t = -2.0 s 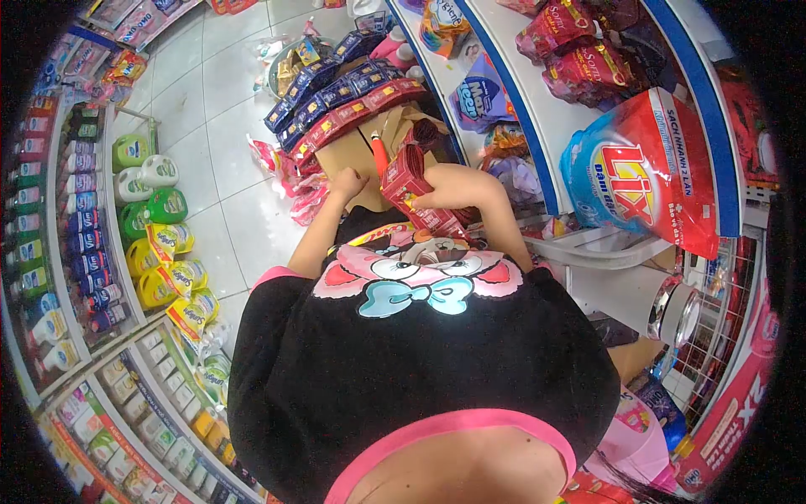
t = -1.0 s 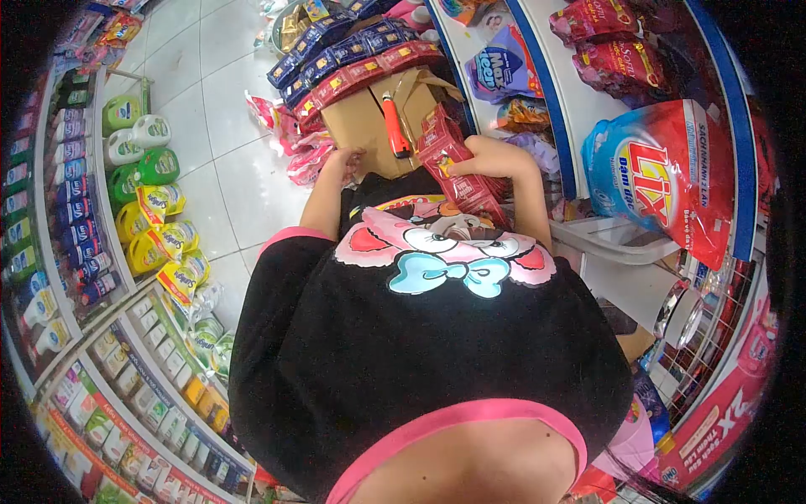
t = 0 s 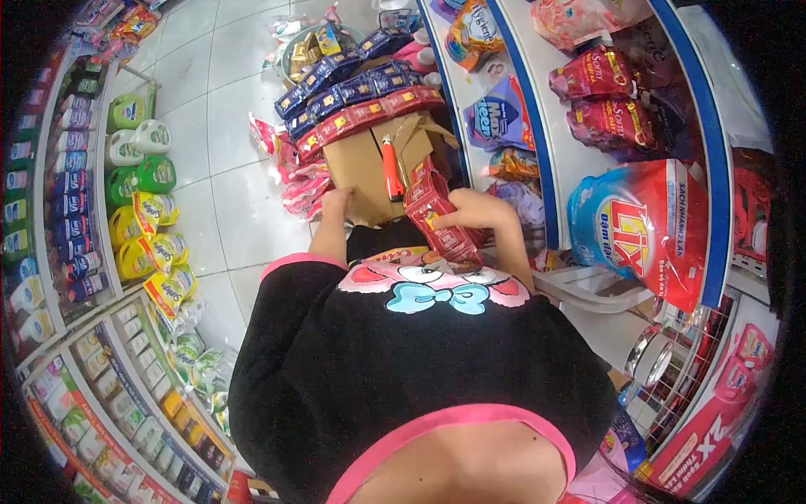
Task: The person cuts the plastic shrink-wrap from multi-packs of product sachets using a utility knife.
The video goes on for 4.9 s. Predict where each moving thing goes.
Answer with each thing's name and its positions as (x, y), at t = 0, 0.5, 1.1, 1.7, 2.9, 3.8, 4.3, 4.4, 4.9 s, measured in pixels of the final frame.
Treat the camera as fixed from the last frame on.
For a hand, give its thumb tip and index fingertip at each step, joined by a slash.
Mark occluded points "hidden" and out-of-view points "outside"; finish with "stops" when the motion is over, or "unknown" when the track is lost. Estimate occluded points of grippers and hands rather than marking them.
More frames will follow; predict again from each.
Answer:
bundle of dark red sachet strips: (438, 214) (393, 219) (251, 168) (140, 235) (113, 288) (118, 289) (126, 298) (128, 295) (116, 304)
orange utility knife: (392, 169) (392, 169) (392, 169) (386, 161) (187, 303) (172, 317) (182, 322) stops
left hand: (350, 190)/(345, 194) (351, 206)/(323, 200) (230, 140)/(257, 142) (99, 256)/(107, 167) (100, 319)/(107, 258) (107, 322)/(109, 262) (105, 329)/(109, 270) (105, 327)/(112, 274) (97, 331)/(104, 278)
right hand: (437, 225)/(444, 221) (395, 241)/(420, 229) (300, 241)/(298, 213) (381, 176)/(389, 166) (223, 331)/(169, 299) (205, 336)/(156, 309) (215, 340)/(172, 311) (218, 343)/(171, 315) (224, 340)/(169, 315)

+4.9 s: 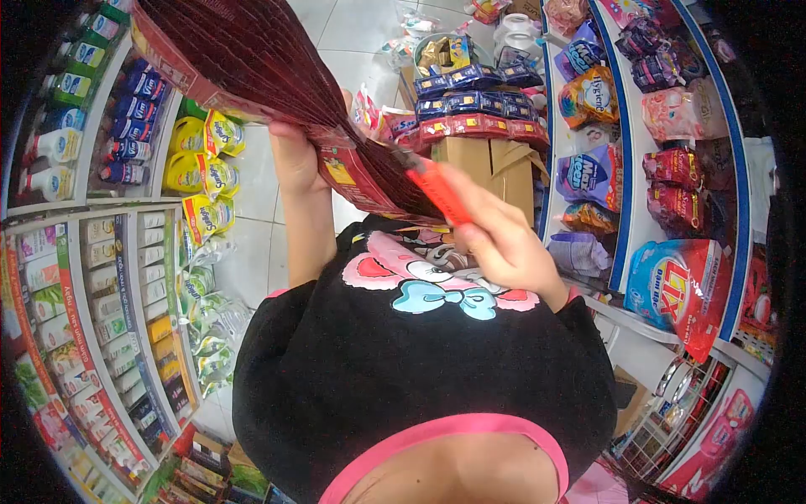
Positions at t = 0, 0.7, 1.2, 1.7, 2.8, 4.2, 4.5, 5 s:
bundle of dark red sachet strips: (330, 126) (379, 97) (430, 83) (443, 81) (386, 82) (409, 76) (430, 76) (394, 103)
orange utility knife: (435, 186) (522, 123) (506, 69) (498, 76) (454, 150) (492, 163) (510, 178) (510, 178)
left hand: (272, 136)/(320, 94) (348, 98)/(358, 69) (386, 78)/(398, 61) (394, 70)/(434, 15) (384, 55)/(332, 14) (372, 77)/(357, 28) (426, 84)/(383, 32) (395, 119)/(362, 62)
right hand: (462, 228)/(443, 168) (485, 156)/(497, 125) (463, 120)/(482, 91) (476, 110)/(477, 86) (471, 163)/(460, 179) (478, 163)/(495, 154) (475, 142)/(498, 92) (454, 131)/(450, 126)

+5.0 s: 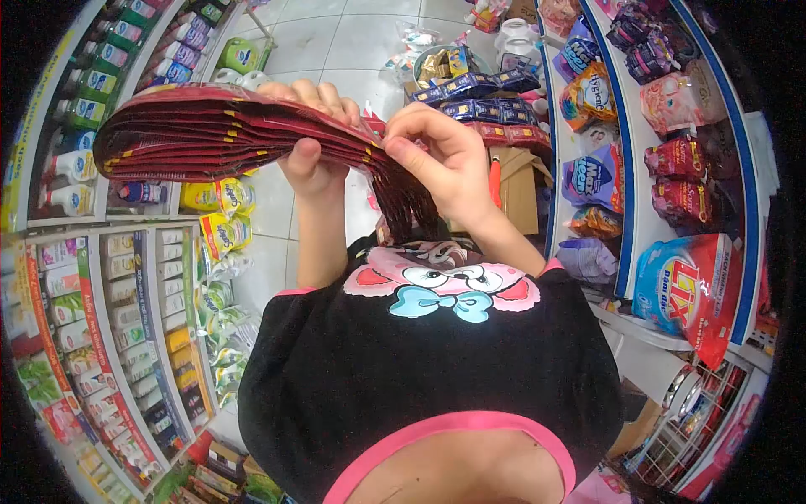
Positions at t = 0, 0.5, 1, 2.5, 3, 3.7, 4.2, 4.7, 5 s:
bundle of dark red sachet strips: (315, 134) (301, 164) (307, 165) (317, 181) (318, 113) (345, 124) (391, 128) (333, 119) (329, 161)
left hand: (311, 149)/(290, 102) (276, 180)/(261, 131) (275, 187)/(270, 134) (261, 164)/(266, 139) (345, 106)/(297, 77) (354, 98)/(330, 85) (388, 99)/(392, 101) (334, 118)/(318, 95) (317, 156)/(295, 125)
right hand: (390, 147)/(389, 142) (370, 150)/(363, 158) (382, 123)/(380, 126) (447, 219)/(455, 204) (374, 158)/(380, 139) (368, 175)/(361, 170) (399, 204)/(396, 196) (462, 207)/(463, 212) (463, 207)/(476, 210)

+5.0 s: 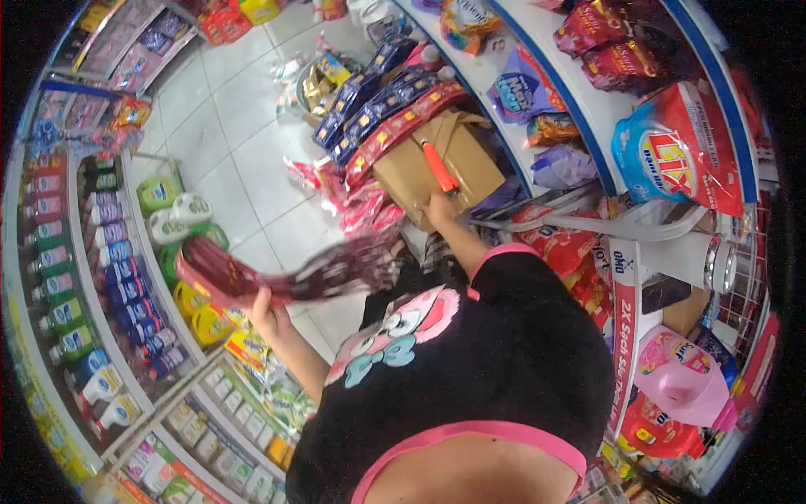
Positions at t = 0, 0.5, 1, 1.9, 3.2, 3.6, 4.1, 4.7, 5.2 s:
bundle of dark red sachet strips: (277, 283) (300, 246) (316, 202) (264, 155) (373, 216) (410, 256) (465, 366) (328, 444) (310, 406)
left hand: (265, 290)/(230, 274) (331, 284)/(299, 239) (339, 251)/(331, 177) (236, 237)/(255, 132) (331, 199)/(356, 165) (332, 291)/(397, 203) (462, 431)/(518, 357) (362, 472)/(335, 436) (280, 417)/(260, 375)
right hand: (421, 205)/(434, 197) (350, 212)/(326, 175) (300, 220)/(284, 150) (315, 138)/(258, 82) (405, 215)/(339, 156) (469, 262)/(389, 223) (462, 296)/(392, 327) (355, 419)/(328, 405) (324, 426)/(308, 403)

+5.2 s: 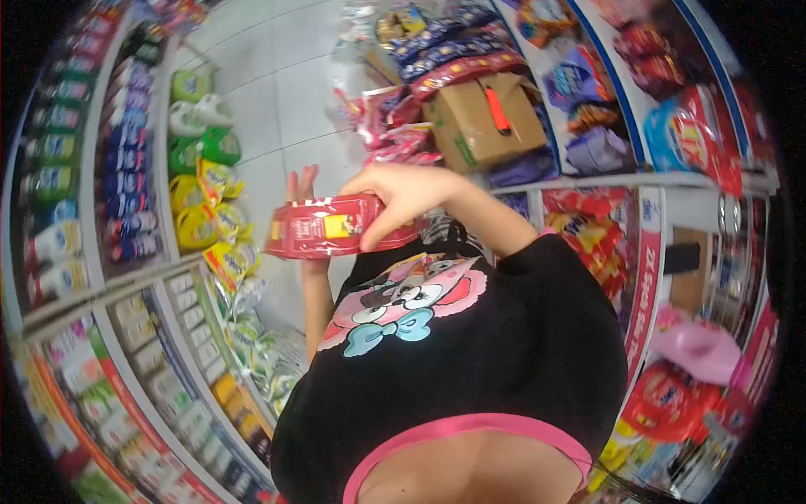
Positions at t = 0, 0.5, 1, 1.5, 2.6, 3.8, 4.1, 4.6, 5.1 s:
bundle of dark red sachet strips: (346, 226) (519, 91) (536, 73) (550, 82) (497, 97) (508, 103) (464, 62) (490, 53) (551, 20)
left hand: (293, 239)/(291, 177) (438, 141)/(421, 121) (503, 123)/(469, 80) (495, 117)/(483, 78) (468, 109)/(459, 82) (504, 108)/(502, 100) (447, 83)/(446, 67) (418, 82)/(409, 45) (497, 85)/(480, 66)
right hand: (364, 248)/(346, 219) (569, 93)/(543, 63) (589, 65)/(567, 50) (607, 81)/(584, 61) (538, 96)/(535, 91) (534, 104)/(518, 85) (518, 75)/(508, 75) (557, 11)/(516, 4) outside

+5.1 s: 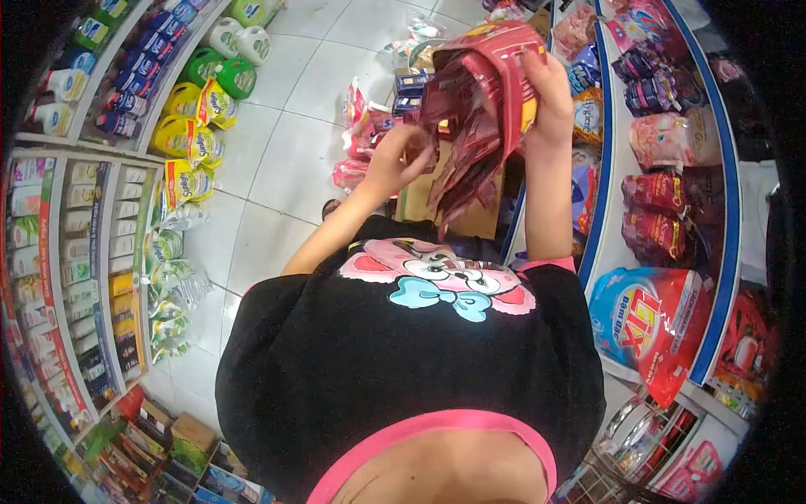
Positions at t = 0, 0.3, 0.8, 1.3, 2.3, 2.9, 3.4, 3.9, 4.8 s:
bundle of dark red sachet strips: (485, 107) (513, 122) (535, 139) (550, 155) (616, 242) (600, 262) (597, 245) (462, 165) (462, 172)
left hand: (430, 160)/(421, 132) (443, 162)/(442, 130) (450, 171)/(446, 143) (423, 155)/(427, 149) (426, 167)/(423, 161) (418, 205)/(426, 183) (436, 200)/(433, 218) (412, 171)/(414, 152) (363, 153)/(396, 131)
right hand: (527, 60)/(501, 48) (600, 81)/(567, 66) (621, 104)/(591, 93) (631, 128)/(614, 131) (672, 252)/(662, 247) (666, 281)/(663, 269) (678, 264)/(674, 231) (579, 194)/(560, 145) (502, 189)/(491, 164)

